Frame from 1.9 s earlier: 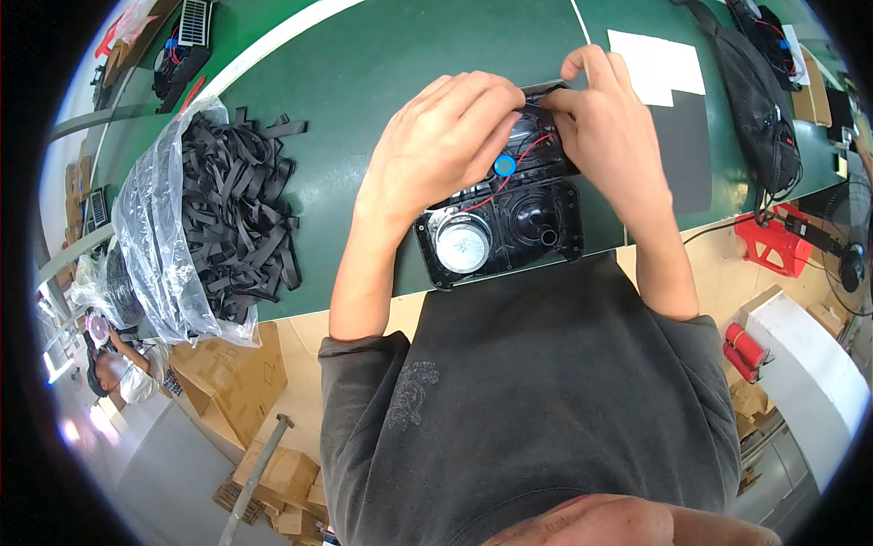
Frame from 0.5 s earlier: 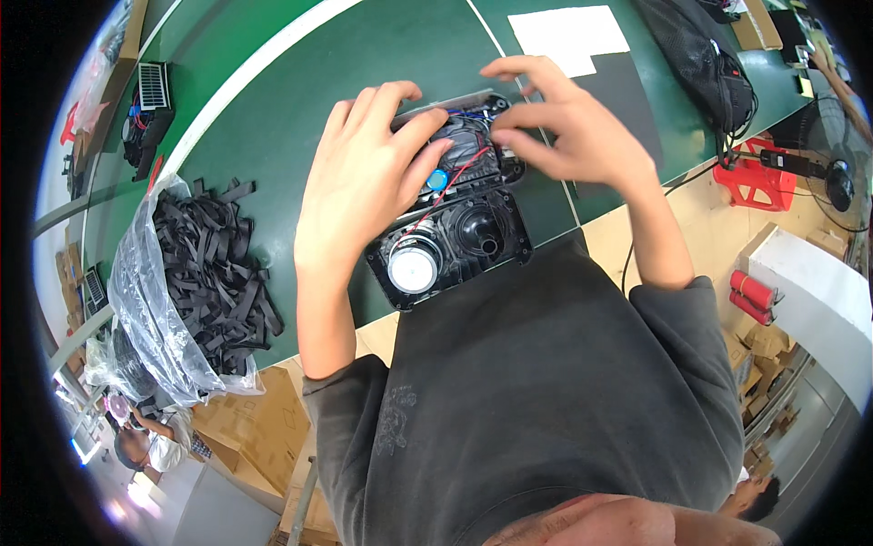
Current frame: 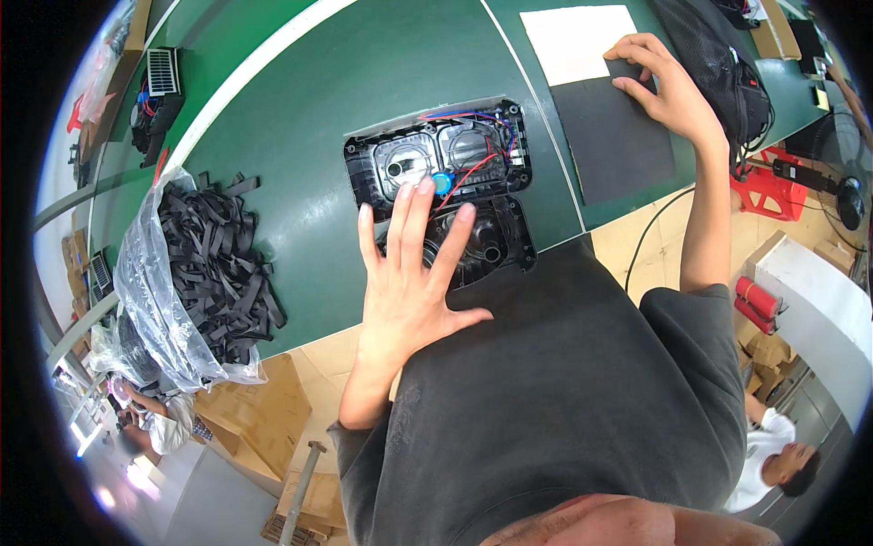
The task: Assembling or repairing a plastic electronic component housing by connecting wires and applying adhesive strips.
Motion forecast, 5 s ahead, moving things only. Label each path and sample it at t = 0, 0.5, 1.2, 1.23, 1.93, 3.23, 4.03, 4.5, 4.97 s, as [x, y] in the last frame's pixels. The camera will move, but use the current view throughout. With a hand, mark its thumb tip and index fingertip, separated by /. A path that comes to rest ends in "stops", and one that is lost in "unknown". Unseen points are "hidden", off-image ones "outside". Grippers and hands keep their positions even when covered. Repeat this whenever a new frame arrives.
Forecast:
small black adhesive foam strip: [615, 66] [619, 67] [623, 69] [621, 68] [519, 126] [487, 133] [484, 151] stops
left hand: [489, 306]/[465, 200] [523, 191]/[478, 134] [478, 151]/[473, 142] [477, 152]/[473, 142] [484, 148]/[484, 118] [471, 150]/[468, 148] [480, 151]/[462, 154] [480, 154]/[471, 150] [480, 156]/[474, 149]
right hand: [625, 83]/[614, 56] [631, 69]/[615, 46] [629, 76]/[629, 68] [628, 75]/[629, 66] [535, 141]/[533, 128] [494, 145]/[492, 126] [497, 157]/[500, 140] [502, 159]/[504, 139] [507, 150]/[500, 127]

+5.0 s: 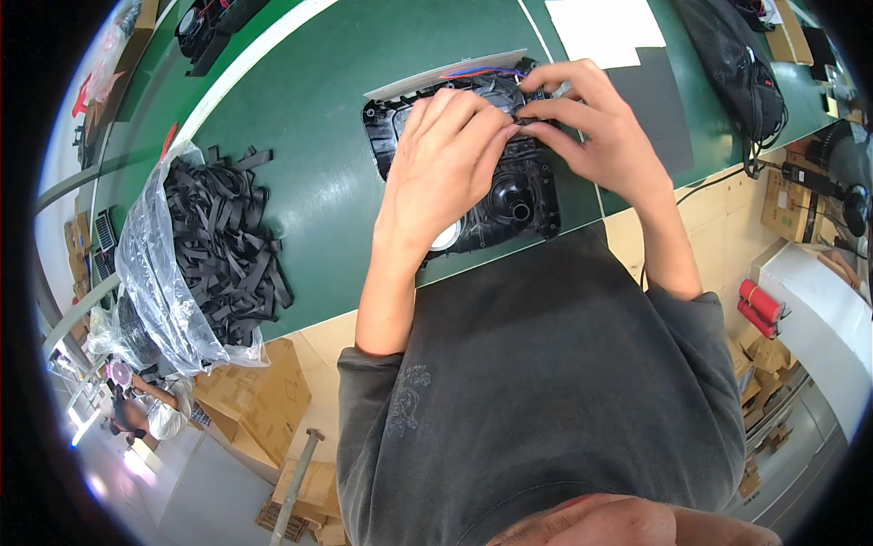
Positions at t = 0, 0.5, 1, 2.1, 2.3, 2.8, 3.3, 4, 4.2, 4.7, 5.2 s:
black fabric strap: hidden hidden hidden hidden hidden [526, 122] [578, 34] [590, 29] [628, 16] [681, 44] [648, 66]
left hand: [506, 133]/[501, 125] [517, 139]/[518, 128] [511, 142]/[519, 127] [265, 123]/[260, 116] [440, 68]/[428, 49] [524, 157]/[533, 153] [496, 114]/[496, 105] [498, 112]/[505, 84] [512, 102]/[526, 69] [529, 101]/[531, 67] [519, 104]/[512, 68]
right hand: [533, 129]/[528, 104] [547, 134]/[543, 119] [545, 129]/[543, 116] [549, 90]/[540, 75] [499, 63]/outside [581, 114]/[576, 99] [556, 73]/[534, 30] [543, 66]/[537, 58] [559, 66]/[547, 56] [580, 53]/[566, 42] [577, 50]/[567, 41]

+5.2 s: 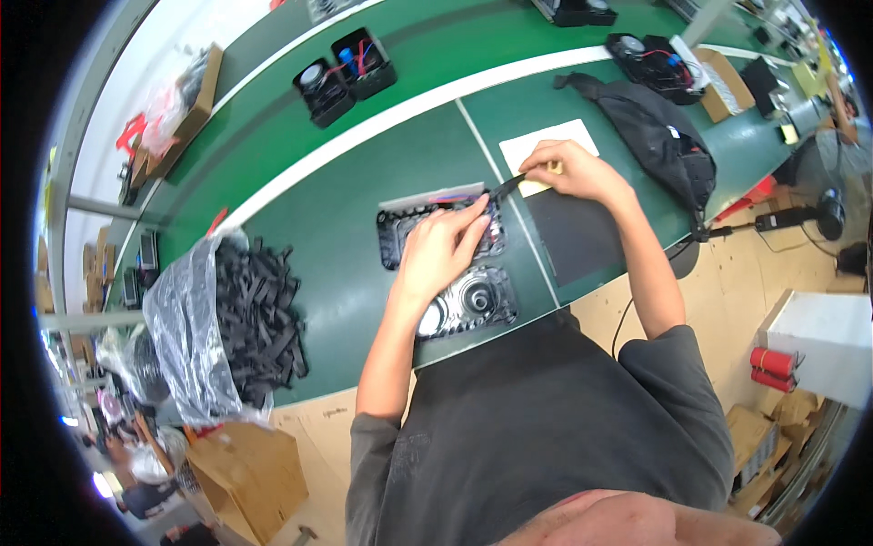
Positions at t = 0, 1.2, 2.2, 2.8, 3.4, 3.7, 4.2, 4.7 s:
open black speaker housing with wires: [447, 262] [405, 263] [328, 80] [362, 62] stops
open black speaker housing with wires: [344, 76] [337, 70] [723, 107] [753, 185] [494, 214] [425, 250] [429, 221] [403, 221]
black fabric strap: [507, 187] [356, 168] [283, 64] [309, 49] stops
left hand: [483, 226]/[479, 199] [438, 349]/[409, 332] [354, 105]/[331, 95] [667, 212]/[695, 164] [485, 346]/[457, 253] [502, 487]/[597, 370] unknown
right hand: [530, 177]/[522, 171] [361, 106]/[353, 75] [731, 170]/[749, 138] [738, 220]/[759, 203] [452, 289]/[464, 245] [431, 296]/[443, 260] [436, 297]/[424, 251] [472, 260]/[467, 225]

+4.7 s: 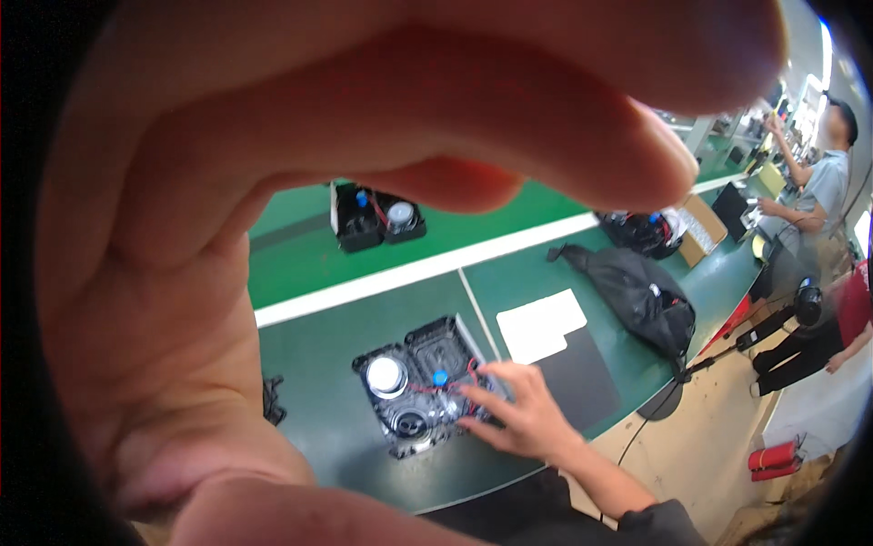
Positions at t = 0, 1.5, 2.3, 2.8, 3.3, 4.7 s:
open black speaker housing with wires: [426, 386] [435, 403] [428, 423] stops
left hand: [617, 437]/[579, 6] [434, 427]/[395, 400] [418, 419]/[393, 399] [448, 379]/[452, 361] [448, 376]/[449, 363] [429, 370]/[433, 356]
right hand: [468, 422]/[467, 390] [485, 429]/[476, 386] [494, 394]/[496, 369] [466, 388]/[470, 370] [469, 377]/[472, 370] [468, 359]/[456, 359]

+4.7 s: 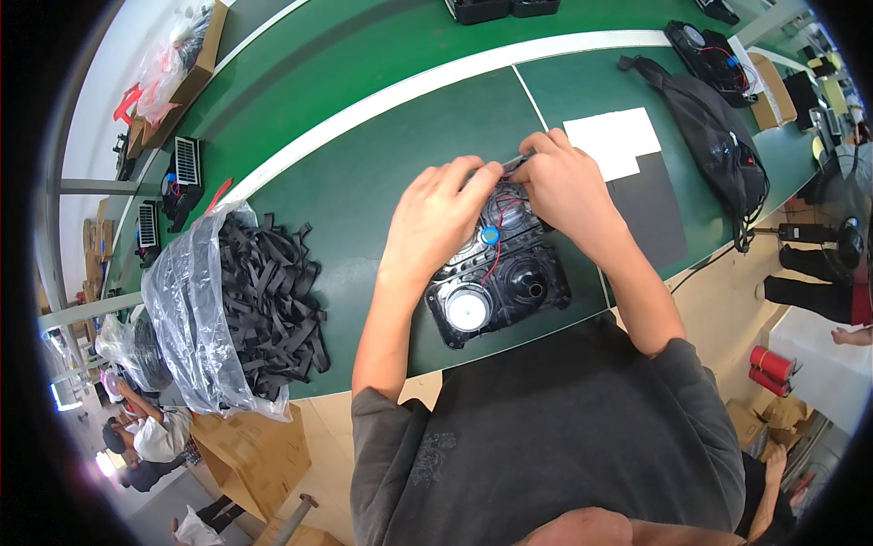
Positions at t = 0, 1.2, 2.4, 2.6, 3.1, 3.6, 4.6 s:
small black adhesive foam strip: [644, 164] [644, 164] [649, 163] [651, 162] [521, 214] [523, 221] [533, 218]
left hand: [484, 191]/[490, 175] [478, 189]/[475, 173] [518, 221]/[516, 215] [514, 221]/[512, 215] [510, 220]/[508, 218] [514, 220]/[507, 220] [525, 225]/[520, 218]
right hand: [528, 176]/[514, 176] [535, 202]/[520, 179] [651, 178]/[654, 167] [650, 173]/[654, 164] [531, 218]/[533, 201] [529, 229]/[529, 213] [546, 225]/[541, 210]

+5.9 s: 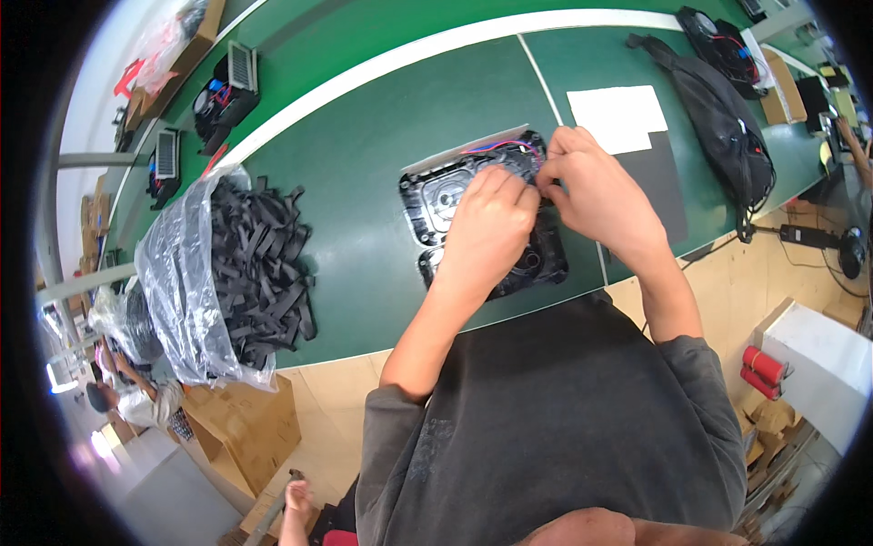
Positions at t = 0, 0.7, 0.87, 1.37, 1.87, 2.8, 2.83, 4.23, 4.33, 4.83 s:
black fabric strap: hidden hidden [327, 191] [518, 164] [563, 171] [536, 136] [536, 136] [556, 131] stops
left hand: [524, 205]/[528, 198] [316, 232]/[304, 229] [343, 204]/[329, 201] [521, 209]/[513, 185] [528, 197]/[530, 184] [514, 171]/[515, 152] [514, 171]/[514, 152] [528, 180]/[538, 146] [526, 180]/[534, 146] [472, 326]/[452, 243]
right hand: [555, 189]/[551, 186] [555, 178]/[550, 166] [521, 176]/[511, 165] [560, 153]/[546, 164] [566, 180]/[558, 143] [548, 140]/[542, 131] [549, 140]/[542, 131] [576, 130]/[570, 121] [577, 132]/[573, 122] [572, 134]/[561, 105]

